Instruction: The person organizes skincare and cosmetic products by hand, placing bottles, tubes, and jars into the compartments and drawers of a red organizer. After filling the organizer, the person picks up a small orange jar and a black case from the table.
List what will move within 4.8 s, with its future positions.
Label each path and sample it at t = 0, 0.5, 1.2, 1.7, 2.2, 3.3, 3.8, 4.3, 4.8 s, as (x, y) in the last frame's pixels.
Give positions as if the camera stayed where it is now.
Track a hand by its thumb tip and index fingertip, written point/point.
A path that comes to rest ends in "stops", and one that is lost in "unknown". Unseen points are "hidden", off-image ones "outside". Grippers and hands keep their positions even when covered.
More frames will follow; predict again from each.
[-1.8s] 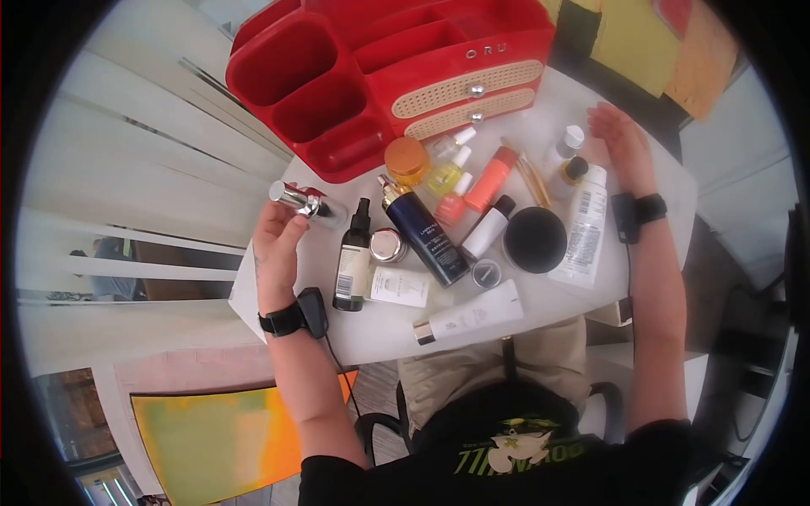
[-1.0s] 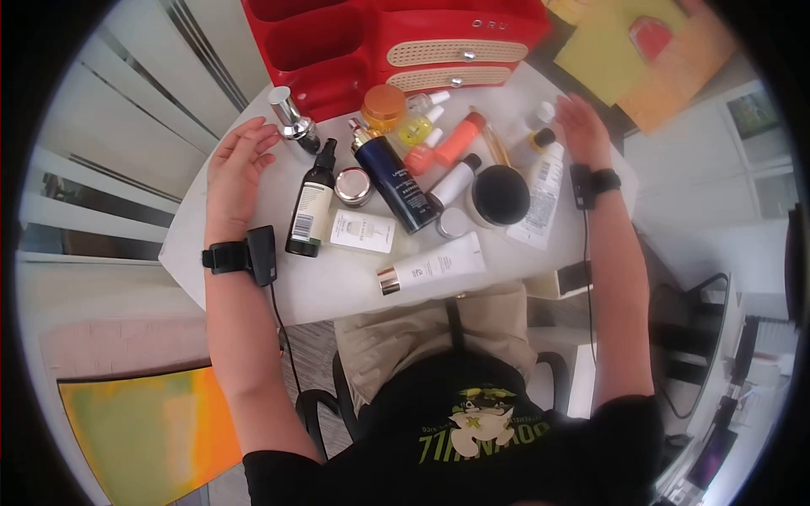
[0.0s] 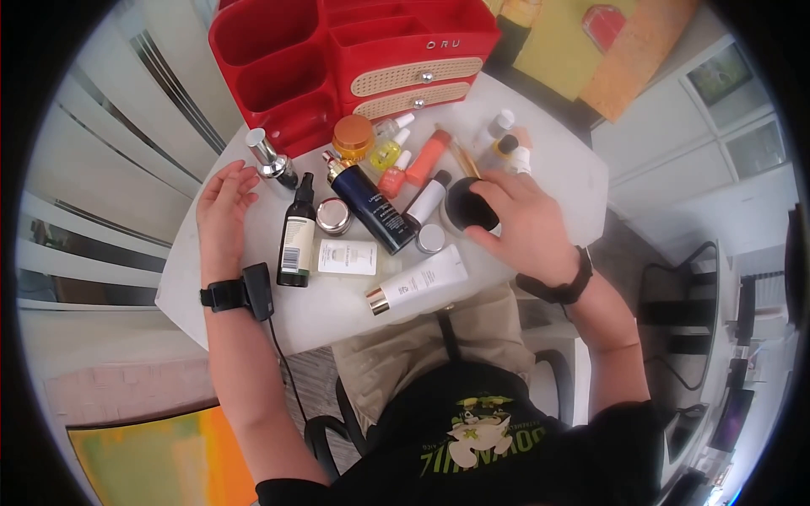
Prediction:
brown bottle with white label and black cap: (428, 199) (428, 199) (439, 168) (449, 140) (484, 127) (426, 0) stops
left hand: (232, 171)/(242, 162) (234, 173)/(241, 162) (234, 171)/(242, 162) (236, 170)/(243, 161) (236, 170)/(242, 161) (240, 173)/(246, 163) (236, 171)/(241, 161) (193, 183)/(191, 170) (404, 169)/(413, 151)
right hand: (480, 232)/(479, 189) (476, 237)/(479, 195) (426, 220)/(422, 207) (457, 118)/(432, 122) (493, 110)/(470, 123) outside (413, 145)/(401, 139) (409, 147)/(397, 144) (411, 130)/(409, 129)

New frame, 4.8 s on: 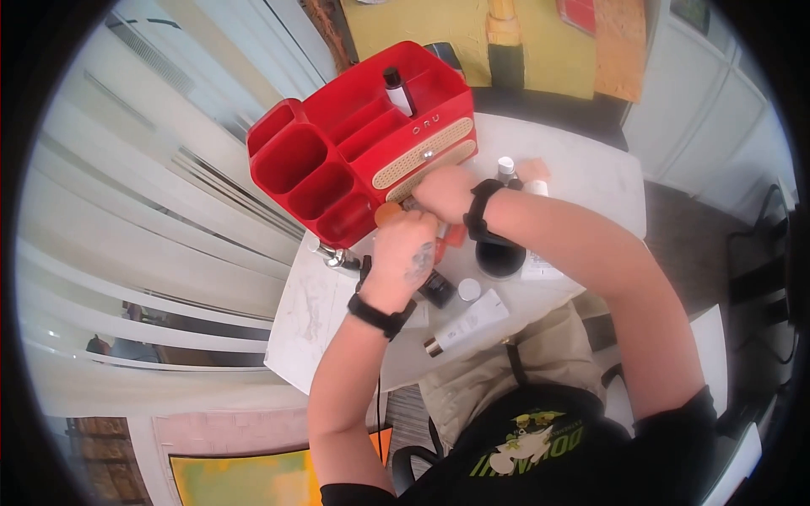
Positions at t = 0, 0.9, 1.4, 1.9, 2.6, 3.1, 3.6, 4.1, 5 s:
clear nail polish bottle with white cap: (410, 202) (407, 162) (374, 102) stops
yellow nail polish bottle with white cap: hidden hidden (368, 155) (353, 102) (360, 115) stops
coral nail polish bottle with white cap: (439, 249) (439, 249) (439, 249) (439, 249) (439, 249) (432, 242) (328, 115) (332, 120) (339, 130)
left hand: (429, 240)/(431, 225) (442, 219)/(441, 218) (375, 161)/(359, 138) (364, 102)/(346, 95) (360, 139)/(353, 114) (463, 339)/(460, 305) (452, 349)/(447, 323) (445, 354)/(443, 328) (467, 341)/(467, 308)
right hand: (432, 202)/(433, 199) (429, 144)/(425, 139) (377, 84)/(378, 84) (380, 88)/(369, 74) (443, 209)/(434, 204) (440, 244)/(448, 236) (327, 112)/(343, 105) (337, 127)/(334, 117) (557, 245)/(561, 218)

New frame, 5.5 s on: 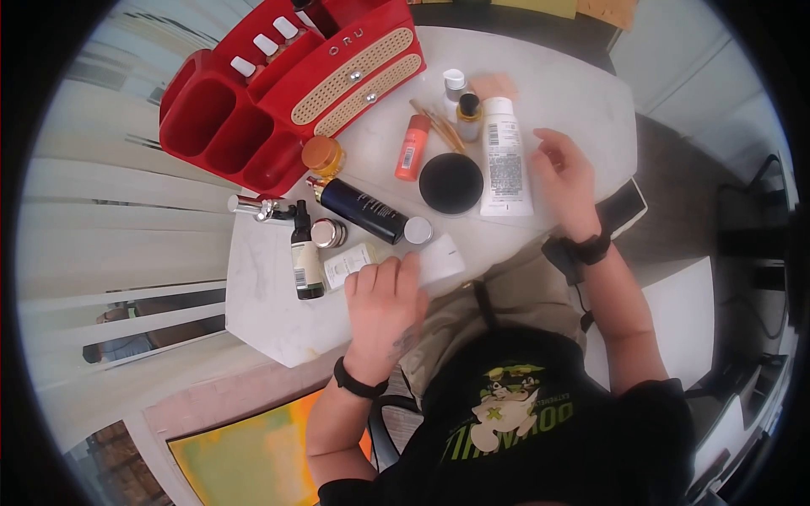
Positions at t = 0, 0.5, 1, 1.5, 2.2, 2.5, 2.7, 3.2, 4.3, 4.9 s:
white tube with gold cap: (430, 263) (313, 197) (351, 164) stops
dark spray bottle with cream label: (306, 256) (306, 256) (306, 256) (306, 256) (306, 256) (306, 256) (306, 256) (291, 250) (278, 282) (278, 284)
jar with shiny silver lid: (328, 233) (328, 233) (328, 233) (328, 233) (328, 233) (328, 233) (328, 233) (328, 233) hidden (251, 76)
left hand: (408, 292)/(411, 255) (338, 213)/(317, 188) (364, 177)/(339, 158) (348, 173)/(331, 156) (286, 297)/(275, 286) (290, 285)/(270, 272) (299, 258)/(276, 244) (301, 257)/(280, 249) (295, 286)/(275, 275) (295, 287)/(278, 277)
right hand: (534, 156)/(535, 135) (479, 203)/(469, 155) (523, 172)/(525, 147) (535, 161)/(531, 143) (545, 157)/(538, 143) (548, 157)/(541, 141) (546, 156)/(540, 142) (545, 157)/(538, 141) (316, 246)/(309, 241) (249, 78)/(234, 68)

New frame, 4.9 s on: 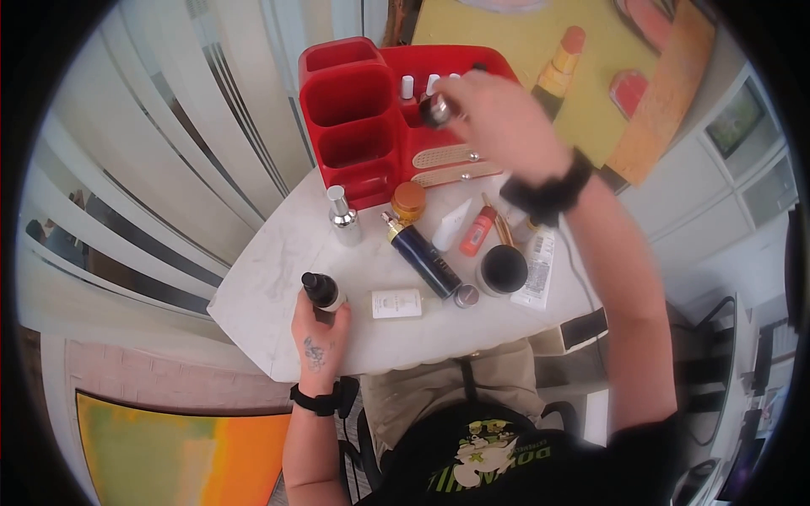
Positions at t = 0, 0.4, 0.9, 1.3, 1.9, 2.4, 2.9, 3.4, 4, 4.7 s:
dark spray bottle with cream label: (323, 292) (322, 292) (321, 292) (321, 292) (323, 291) (321, 292) (328, 287) (337, 281) stops
jar with shiny silver lid: (437, 110) (452, 101) (456, 113) stops
small blue jar with silver lid: (466, 296) (466, 296) (466, 296) (461, 298) (467, 162) (437, 137) (416, 121) stops
left hand: (343, 303)/(327, 286) (340, 307)/(328, 284) (342, 306)/(323, 279) (339, 306)/(321, 279) (341, 302)/(326, 284) (341, 304)/(326, 278) (350, 299)/(334, 283) (345, 325)/(321, 298) (486, 321)/(498, 295) (538, 323)/(555, 307)
right hand: (456, 116)/(447, 98) (460, 101)/(442, 87) (468, 149)/(463, 137) (474, 315)/(476, 300) (484, 176)/(480, 150) (416, 117)/(406, 110) (505, 268)/(509, 247) (557, 268)/(562, 253) (570, 254)/(567, 247) (564, 284)/(552, 270)

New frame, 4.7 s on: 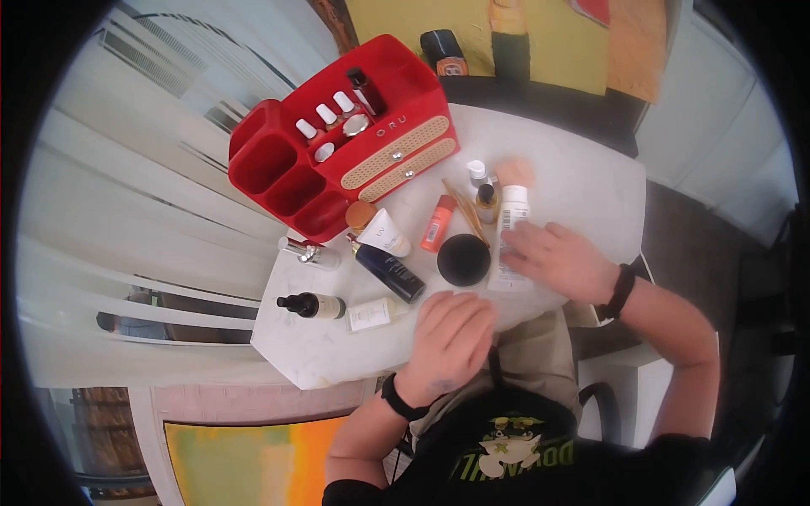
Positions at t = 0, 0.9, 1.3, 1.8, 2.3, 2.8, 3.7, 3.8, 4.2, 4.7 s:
dark spray bottle with cream label: (314, 306) (314, 306) (314, 306) (314, 306) (314, 306) (312, 305) (347, 62) (348, 62) (355, 57) (355, 57)
large white tube with printed text: (511, 239) (484, 45) (364, 33) (373, 40) (379, 44) stops
left hand: (483, 326)/(493, 308) (323, 357)/(316, 346) (310, 371)/(299, 359) (309, 358)/(287, 340) (315, 318)/(281, 298) (324, 311)/(306, 294) (352, 64)/(340, 59) (353, 67)/(343, 60) (330, 59)/(319, 53) (340, 239)/(333, 215)
right hand: (537, 266)/(514, 253) (493, 35)/(506, 30) (352, 14)/(367, 10) (367, 30)/(382, 18) (516, 185)/(511, 176) (534, 236)/(523, 222) (527, 244)/(521, 229) stops

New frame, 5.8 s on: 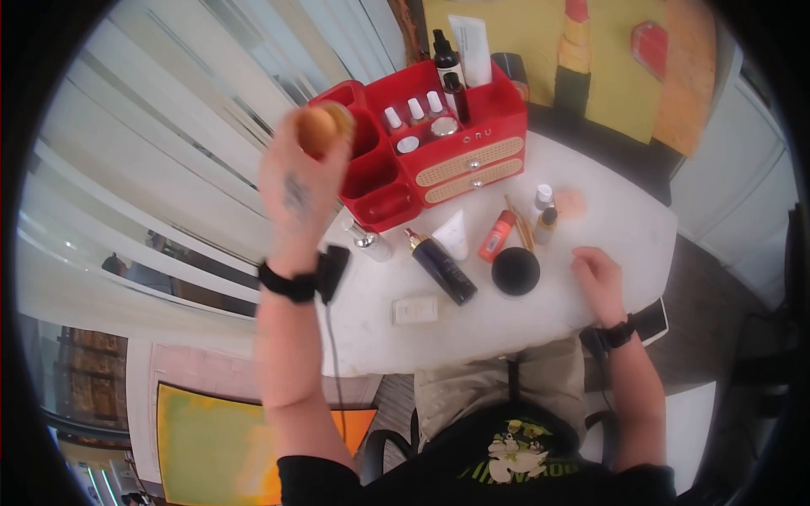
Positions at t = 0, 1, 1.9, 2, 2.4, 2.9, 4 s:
silver pump bottle: (367, 239) (367, 239) (367, 239) (367, 239) (367, 239) (367, 239) (386, 59)
orange jar: (324, 129) (319, 113) (326, 113) (326, 113) (326, 113) (326, 113) hidden
peach foundation bottle: (568, 202) (568, 202) (572, 186) (575, 159) (502, 82) (499, 96) (495, 102)
left hand: (347, 135)/(311, 114) (329, 101)/(304, 93) (358, 326)/(353, 313) (366, 327)/(362, 314) (362, 327)/(360, 316) (367, 301)/(351, 280) (397, 60)/(378, 56)
right hand: (579, 263)/(574, 253) (580, 262)/(576, 252) (572, 200)/(572, 187) (579, 162)/(577, 137) (506, 89)/(499, 59) (500, 98)/(495, 70) (567, 254)/(570, 229)

